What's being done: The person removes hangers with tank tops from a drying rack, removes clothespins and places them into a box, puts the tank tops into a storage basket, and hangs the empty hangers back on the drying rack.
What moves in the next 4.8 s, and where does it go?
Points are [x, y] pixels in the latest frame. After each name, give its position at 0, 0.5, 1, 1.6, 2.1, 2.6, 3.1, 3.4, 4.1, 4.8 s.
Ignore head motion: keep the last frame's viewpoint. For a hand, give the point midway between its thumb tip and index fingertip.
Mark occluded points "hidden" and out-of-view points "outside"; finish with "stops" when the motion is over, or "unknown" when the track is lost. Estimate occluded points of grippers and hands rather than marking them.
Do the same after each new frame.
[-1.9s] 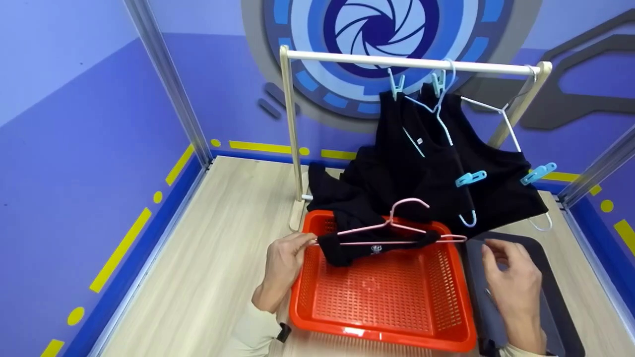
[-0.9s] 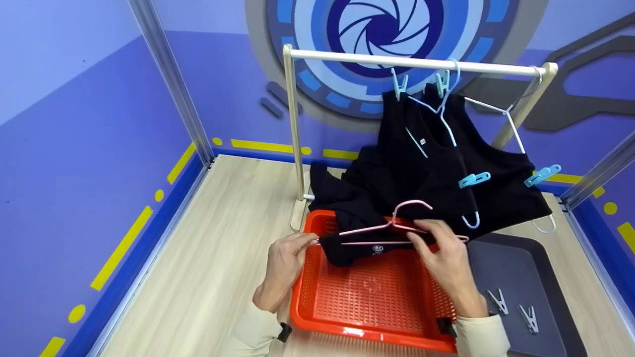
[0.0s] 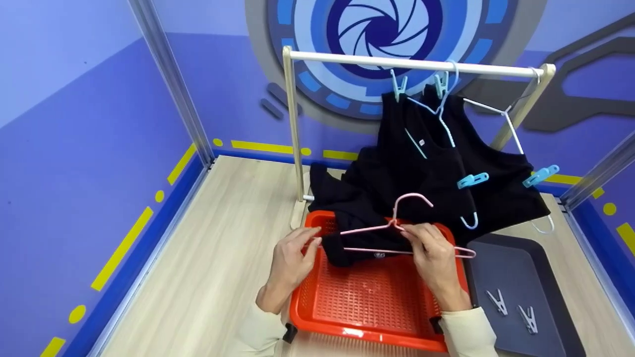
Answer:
pink wire hanger: [393, 228] [391, 228] [394, 228] [400, 225] [410, 222] [411, 219] [393, 225] [384, 226] [387, 225] [392, 220]
left hand: [324, 236] [338, 239] [329, 239] [309, 239] [299, 233] [305, 229] [322, 232] [322, 232] [329, 231] [339, 216]
right hand: [405, 234] [403, 235] [407, 233] [414, 230] [422, 229] [423, 227] [407, 228] [399, 234] [402, 230] [408, 227]

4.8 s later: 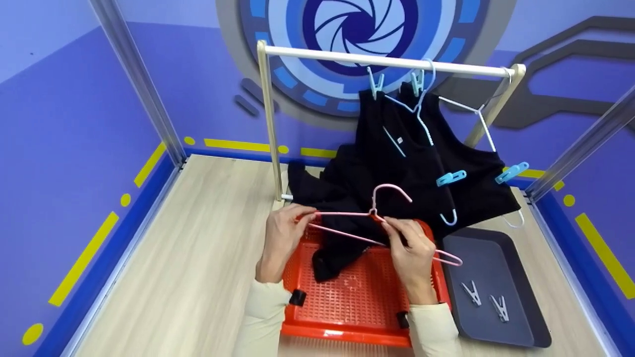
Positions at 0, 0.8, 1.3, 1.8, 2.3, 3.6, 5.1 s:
pink wire hanger: [372, 218] [354, 218] [340, 214] [315, 214] [292, 199] stops
left hand: [319, 216] [302, 224] [289, 224] [264, 232] [256, 245] [275, 253] [272, 251]
right hand: [388, 225] [387, 230] [408, 235] [424, 236] [408, 251] [359, 227] [357, 215]

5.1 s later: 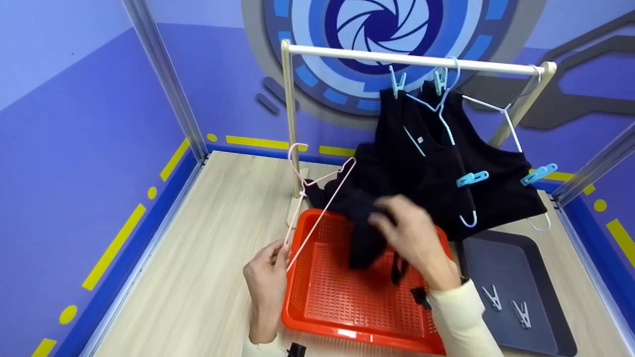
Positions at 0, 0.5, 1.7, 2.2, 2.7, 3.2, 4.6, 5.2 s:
pink wire hanger: [311, 192] [311, 193] [310, 194] [309, 193] [307, 194] [309, 195] [313, 193] [313, 144]
black tank top: [359, 218] [349, 246] [350, 268] [348, 268] [348, 252] [358, 283] stops
left hand: [291, 246] [291, 247] [289, 248] [290, 247] [289, 247] [289, 247] [292, 245] [286, 202]
right hand: [375, 214] [354, 218] [360, 245] [351, 214] [371, 194] [377, 282] [455, 275] [454, 275]

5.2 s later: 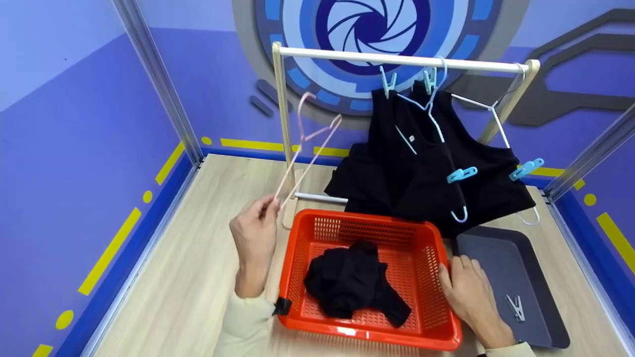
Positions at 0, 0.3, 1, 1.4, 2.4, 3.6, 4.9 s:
pink wire hanger: [306, 144] [303, 121] [305, 105] stops
light blue wire hanger: [430, 113] [430, 113] [430, 113] [430, 113] [430, 113] [415, 110] [382, 108]
black tank top: [406, 169] [406, 169] [406, 169] [406, 169] [406, 169] [398, 154] [384, 166]
bright blue clothespin: [461, 175] [461, 175] [461, 175] [461, 175] [461, 175] [420, 180] [352, 164]
left hand: [280, 202] [277, 178] [280, 156] [285, 154] [448, 179] [418, 191] [361, 184]

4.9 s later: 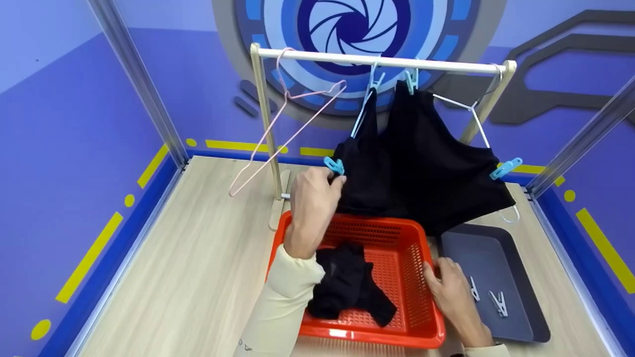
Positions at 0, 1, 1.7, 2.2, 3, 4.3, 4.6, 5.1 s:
light blue wire hanger: [364, 109] [335, 95] [337, 134] [353, 190] [356, 219] [349, 214] stops
black tank top: [363, 169] [345, 166] [338, 189] [347, 213] [350, 238] stops
pale teal clothespin: [375, 82] [379, 69] [407, 117] [430, 179] [441, 232] [419, 223] stops
bright blue clothespin: [334, 166] [290, 144] [264, 180] [274, 207] [274, 226] [283, 227] stops
left hand: [344, 186] [302, 167] [277, 197] [282, 224] [280, 242] [286, 244] stops
right hand: [430, 270] [429, 271] [429, 271] [429, 270] [430, 270] [431, 271] [438, 251] [428, 228]

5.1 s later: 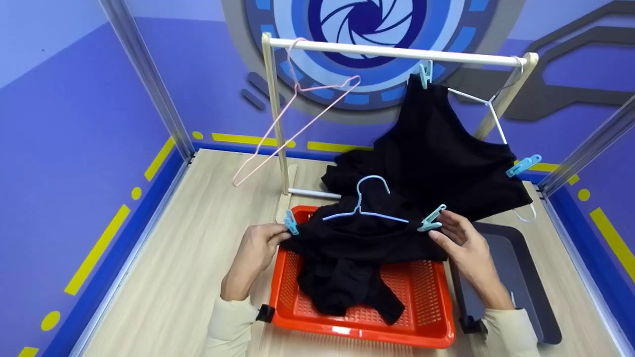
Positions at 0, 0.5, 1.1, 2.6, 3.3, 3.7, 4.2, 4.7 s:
pale teal clothespin: [431, 220] [429, 221] [437, 227] [467, 226] [469, 248] [473, 251] [470, 253] [468, 256]
right hand: [440, 226] [433, 225] [443, 230] [466, 235] [468, 253] [474, 257] [475, 260] [473, 266]

